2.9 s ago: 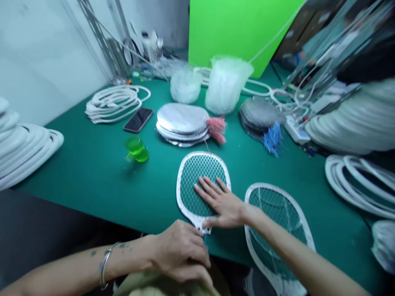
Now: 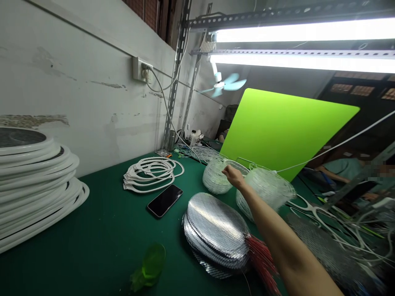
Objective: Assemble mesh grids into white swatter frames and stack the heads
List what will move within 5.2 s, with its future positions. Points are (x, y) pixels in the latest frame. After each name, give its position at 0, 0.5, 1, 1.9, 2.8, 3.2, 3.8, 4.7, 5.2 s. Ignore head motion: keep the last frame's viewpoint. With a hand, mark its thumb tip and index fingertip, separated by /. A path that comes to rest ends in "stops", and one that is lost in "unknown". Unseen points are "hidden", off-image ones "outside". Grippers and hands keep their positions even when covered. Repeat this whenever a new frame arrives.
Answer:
clear ribbed plastic spacer: (239, 167) (243, 157) outside outside outside outside outside outside outside
right hand: (221, 174)/(222, 171) (240, 171)/(235, 169) unknown

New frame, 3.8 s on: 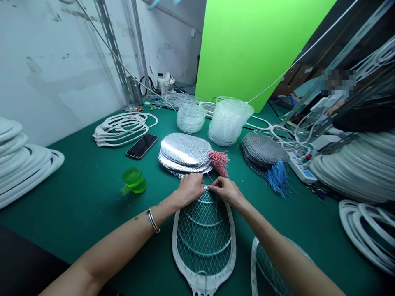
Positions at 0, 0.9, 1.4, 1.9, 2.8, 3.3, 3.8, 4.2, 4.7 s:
silver mesh sheet with red wire: (186, 148) (186, 148) (186, 148) (186, 148) (186, 148) (186, 148) (186, 146) (200, 142) (211, 249)
left hand: (202, 185)/(202, 185) (199, 221)/(200, 220) (189, 277)/(195, 279) (189, 291)/(196, 287) (192, 247)/(197, 221) (195, 153)/(192, 145) (196, 147)/(188, 140) (188, 151)/(202, 146) (186, 248)/(210, 250)
right hand: (209, 186)/(214, 188) (230, 243)/(231, 242) outside outside/(213, 295) (217, 295)/(228, 245) (210, 149)/(213, 150) (208, 145)/(209, 144) (223, 145)/(217, 154) (220, 272)/(221, 255)

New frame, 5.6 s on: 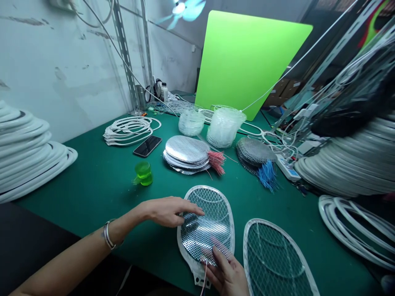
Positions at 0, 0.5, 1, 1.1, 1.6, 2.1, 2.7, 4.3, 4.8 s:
white swatter frame half with ribbed mesh: (278, 263) (278, 263) (278, 263) (278, 263) (278, 263) (278, 263) (278, 263) (278, 263) (259, 258)
left hand: (186, 220)/(208, 214) (218, 214)/(217, 195) (220, 218)/(216, 194) (220, 218)/(216, 194) (212, 216)/(215, 195) (212, 211)/(212, 190) outside (202, 226)/(208, 210) (204, 227)/(208, 209)
right hand: (209, 240)/(214, 243) (212, 240)/(212, 239) (219, 256)/(213, 256) (222, 276)/(214, 270) (199, 254)/(206, 212) (200, 268)/(200, 214) (200, 271)/(193, 220) (289, 271)/(297, 251) unknown

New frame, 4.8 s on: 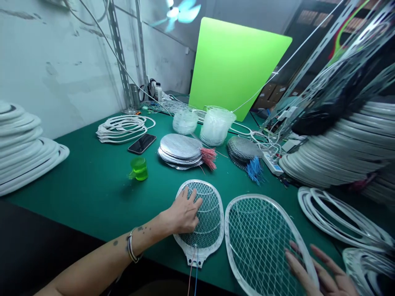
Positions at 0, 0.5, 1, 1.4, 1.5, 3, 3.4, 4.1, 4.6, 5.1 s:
white swatter frame half with ribbed mesh: (243, 238) (219, 220) (201, 213) stops
left hand: (197, 216)/(201, 201) (199, 201)/(202, 197) (185, 191)/(183, 196) (180, 193)/(180, 196) (180, 193)/(179, 196) (176, 204)/(174, 207) (175, 203)/(172, 209) (174, 206)/(170, 214) (173, 208)/(170, 208) (174, 210)/(182, 195)

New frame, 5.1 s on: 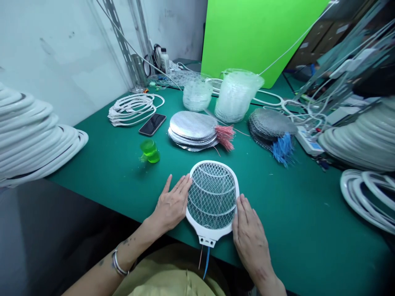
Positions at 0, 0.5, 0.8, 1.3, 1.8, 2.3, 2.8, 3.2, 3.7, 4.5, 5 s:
green squeeze bottle: (149, 151) (149, 151) (149, 151) (149, 151) (149, 151) (183, 210) (183, 192) (197, 154) (236, 159) (212, 179) (242, 211)
left hand: (186, 194)/(193, 179) (193, 197)/(196, 179) (196, 219)/(196, 179) (196, 196)/(195, 169) (156, 151)/(145, 133) (188, 219)/(183, 188) (188, 199)/(185, 175) (203, 161)/(199, 143) (236, 166)/(238, 145) (226, 184)/(219, 162) (257, 236)/(257, 203)
right hand: (236, 218)/(236, 197) (213, 200)/(228, 177) (206, 211)/(218, 179) (207, 233)/(208, 186) stops

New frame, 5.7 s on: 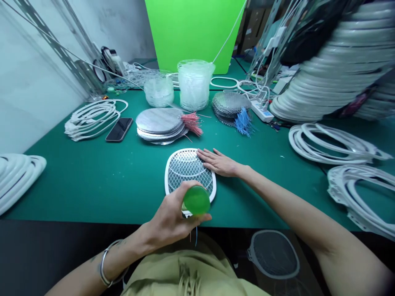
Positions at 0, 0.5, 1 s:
green squeeze bottle: (196, 201) (222, 186) (127, 150)
left hand: (210, 217)/(206, 190) (231, 200)/(226, 178) (140, 148)/(121, 141)
right hand: (203, 164)/(196, 152) (204, 164)/(195, 152) (212, 167)/(215, 158)

